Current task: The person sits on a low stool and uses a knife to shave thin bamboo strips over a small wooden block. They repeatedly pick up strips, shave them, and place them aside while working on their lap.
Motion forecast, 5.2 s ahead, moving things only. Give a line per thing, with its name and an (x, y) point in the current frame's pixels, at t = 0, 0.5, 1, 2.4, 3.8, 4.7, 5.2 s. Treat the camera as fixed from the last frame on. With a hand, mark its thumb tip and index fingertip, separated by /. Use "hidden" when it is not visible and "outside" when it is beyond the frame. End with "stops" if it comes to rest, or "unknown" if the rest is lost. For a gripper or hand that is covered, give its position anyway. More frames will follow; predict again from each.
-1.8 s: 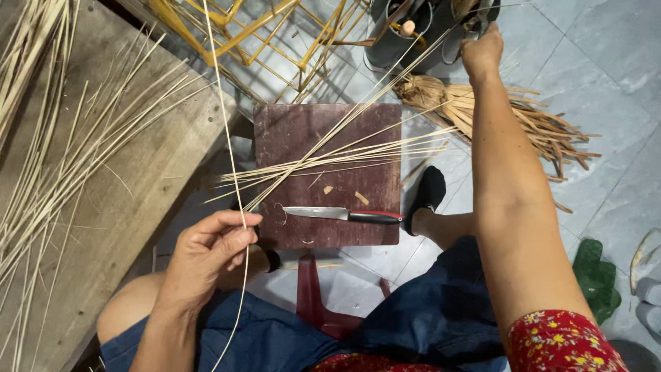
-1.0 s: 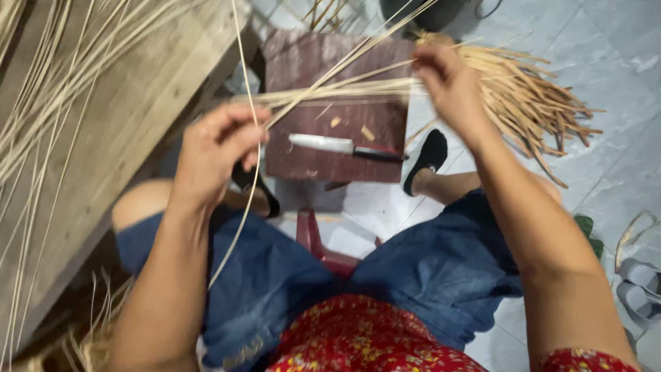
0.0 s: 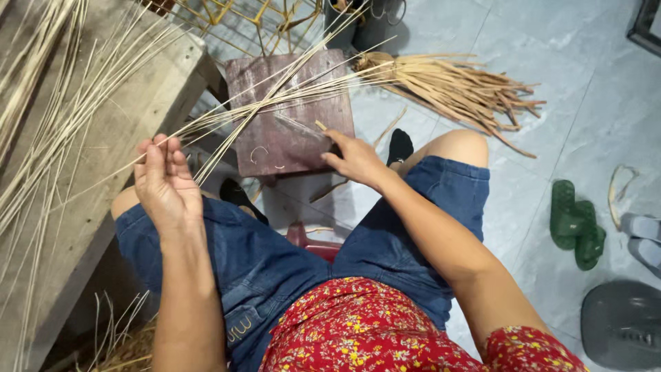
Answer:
black-handled knife: (322, 139) (322, 138) (336, 119) (327, 126) (402, 90) (392, 89) (347, 110)
thin bamboo strip: (176, 135) (236, 148) (254, 139) (329, 114) (274, 125) (298, 130) (283, 129)
left hand: (150, 151)/(150, 145) (218, 154)/(218, 147) (215, 154)/(216, 148) (258, 172)/(267, 165) (255, 144)/(260, 139) (255, 156)/(265, 158) (268, 144)/(276, 144)
right hand: (329, 158)/(328, 138) (321, 150)/(319, 115) (338, 132)/(340, 94) (336, 130)/(330, 106) (403, 91)/(411, 66) (394, 95)/(397, 77) (359, 126)/(360, 93)

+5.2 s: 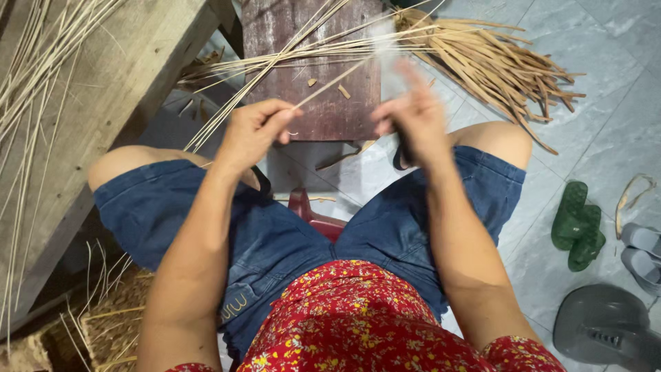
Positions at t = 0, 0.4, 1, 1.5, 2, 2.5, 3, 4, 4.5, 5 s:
black-handled knife: (393, 88) (380, 90) (335, 120) (385, 87) (382, 84) (371, 92) (386, 84) (393, 99) stops
thin bamboo strip: (310, 98) (324, 111) (320, 117) (318, 108) (319, 109) (321, 108) (272, 72) hidden hidden hidden
thin bamboo strip: hidden hidden hidden hidden hidden hidden hidden hidden (62, 109) outside
left hand: (292, 113)/(301, 114) (307, 121)/(314, 124) (314, 120)/(319, 121) (304, 117)/(309, 119) (302, 119)/(309, 120) (309, 118)/(315, 120) (259, 97)/(265, 89) (85, 85)/(80, 79) (75, 111)/(63, 116) outside
right hand: (393, 105)/(399, 68) (378, 99)/(378, 74) (336, 129)/(328, 106) (383, 97)/(385, 65) (381, 89)/(380, 71) (367, 98)/(364, 78) (381, 89)/(383, 66) (387, 96)/(384, 88) (381, 98)/(376, 89) (385, 97)/(381, 85)

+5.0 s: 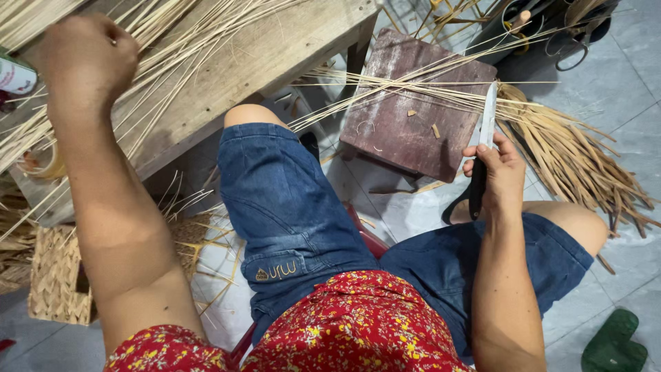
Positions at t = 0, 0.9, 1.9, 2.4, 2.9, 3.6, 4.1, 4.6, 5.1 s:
black-handled knife: (484, 149) (436, 168) (532, 139) (536, 138) (457, 141) (580, 150) (436, 143) (531, 138) (474, 140)
thin bamboo strip: (116, 43) (314, 117) (369, 129) (345, 117) (347, 135) (329, 113) (356, 138) (344, 119) (327, 113)
left hand: (120, 45)/(121, 47) (384, 112)/(380, 107) (365, 127)/(366, 129) (367, 115)/(367, 117) (392, 133)/(390, 134) (357, 105)/(358, 108) (406, 135)/(404, 135) (377, 112)/(376, 114) unknown
right hand: (481, 145)/(482, 133) (434, 174)/(434, 141) (529, 141)/(535, 127) (536, 142)/(547, 123) (454, 144)/(457, 123) (575, 146)/(593, 127) (436, 147)/(438, 122) (526, 136)/(537, 118) (477, 147)/(468, 127)

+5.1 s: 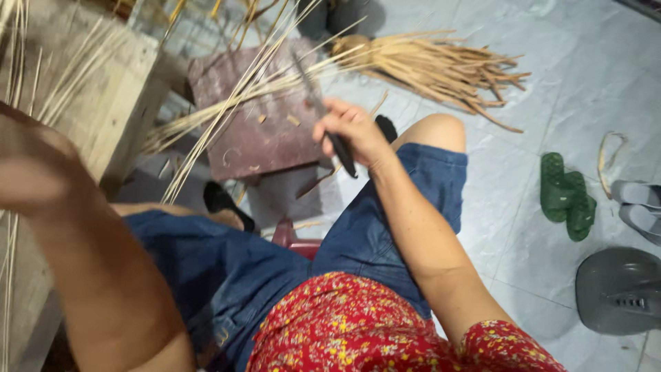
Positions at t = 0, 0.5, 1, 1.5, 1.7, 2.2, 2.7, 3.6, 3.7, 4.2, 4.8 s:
black-handled knife: (323, 116) (305, 146) (297, 149) (300, 138) (307, 128) (370, 85) (330, 114) (394, 82) (416, 78) (398, 83) (397, 82)
thin bamboo strip: (182, 178) (157, 186) (196, 183) (232, 166) (239, 164) (215, 146) (215, 152) (192, 152) (171, 133) (246, 91) hidden
right hand: (327, 120)/(313, 108) (307, 150)/(294, 125) (299, 150)/(284, 125) (301, 143)/(289, 116) (309, 133)/(301, 103) (368, 87)/(375, 59) (331, 123)/(329, 89) (388, 76)/(392, 59) (412, 73)/(417, 52) (394, 79)/(397, 70) (392, 77)/(396, 67)

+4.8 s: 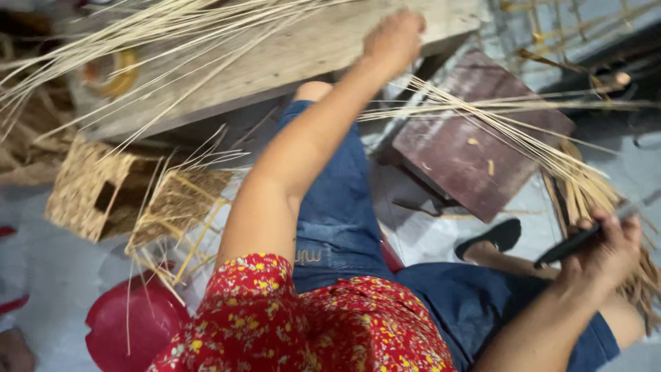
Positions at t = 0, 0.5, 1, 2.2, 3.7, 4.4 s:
black-handled knife: (606, 225) (593, 216) (589, 218) (581, 211) (603, 204) (535, 188)
thin bamboo strip: hidden hidden (270, 23) outside (479, 138) (481, 156)
left hand: (415, 41)/(415, 35) (313, 28)/(303, 17) (297, 14)/(288, 2) outside (478, 137)/(478, 135) (475, 157)/(474, 155)
right hand: (607, 217)/(622, 215) (596, 212)/(607, 204) (591, 212)/(600, 204) (583, 203)/(591, 198) (601, 204)/(619, 190) (529, 193)/(545, 172)

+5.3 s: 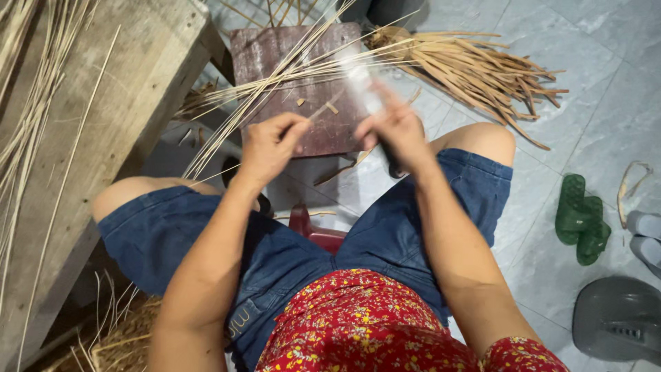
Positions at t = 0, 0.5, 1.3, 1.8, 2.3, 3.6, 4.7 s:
black-handled knife: (372, 105) (410, 84) (335, 126) (359, 111) (348, 111) (388, 92) (372, 96)
thin bamboo strip: (310, 119) (330, 113) (188, 91) (237, 113) (302, 127) (306, 118) (305, 118)
left hand: (305, 125)/(308, 124) (304, 130)/(306, 132) (291, 107)/(294, 100) (304, 118)/(302, 98) (314, 125)/(310, 121) (288, 128)/(290, 129) (294, 125)/(296, 125)
right hand: (372, 119)/(372, 87) (407, 87)/(411, 67) (339, 137)/(334, 102) (361, 119)/(348, 98) (346, 117)/(339, 102) (385, 97)/(384, 74) (369, 100)/(367, 80)

